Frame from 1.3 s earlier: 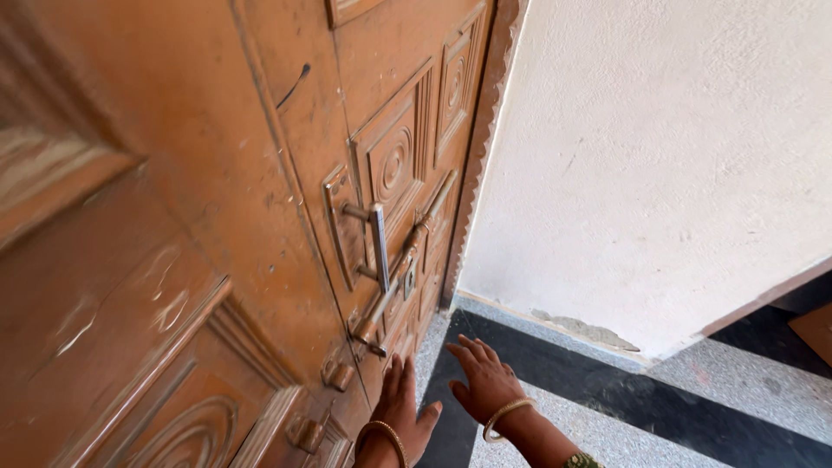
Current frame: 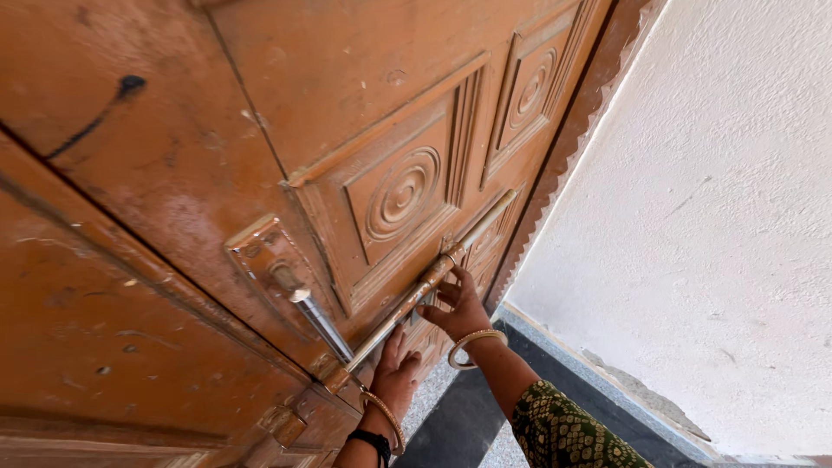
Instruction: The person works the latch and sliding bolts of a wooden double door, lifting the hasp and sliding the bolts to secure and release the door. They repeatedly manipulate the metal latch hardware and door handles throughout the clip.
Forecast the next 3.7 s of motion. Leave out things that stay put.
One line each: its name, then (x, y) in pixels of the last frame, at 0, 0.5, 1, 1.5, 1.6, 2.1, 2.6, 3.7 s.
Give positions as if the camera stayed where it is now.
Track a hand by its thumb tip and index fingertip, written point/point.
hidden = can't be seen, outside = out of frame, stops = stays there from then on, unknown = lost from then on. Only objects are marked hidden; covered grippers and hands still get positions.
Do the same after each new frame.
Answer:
metal sliding door bolt with hasp: (434, 276) (434, 276) (426, 275) (435, 281) (435, 282) (429, 278) (471, 248) (507, 194)
left hand: (417, 351)/(400, 326) (420, 360)/(413, 334) (423, 369)/(423, 353) (455, 374)/(458, 350) (456, 375)/(460, 348) (458, 367)/(462, 342) (498, 293)/(513, 279) (503, 244)/(495, 238)
right hand: (419, 310)/(453, 267) (427, 305)/(456, 294) (427, 311)/(452, 286) (437, 312)/(469, 287) (438, 313)/(470, 287) (440, 306)/(470, 282) (463, 322)/(486, 303) (520, 250)/(518, 278)

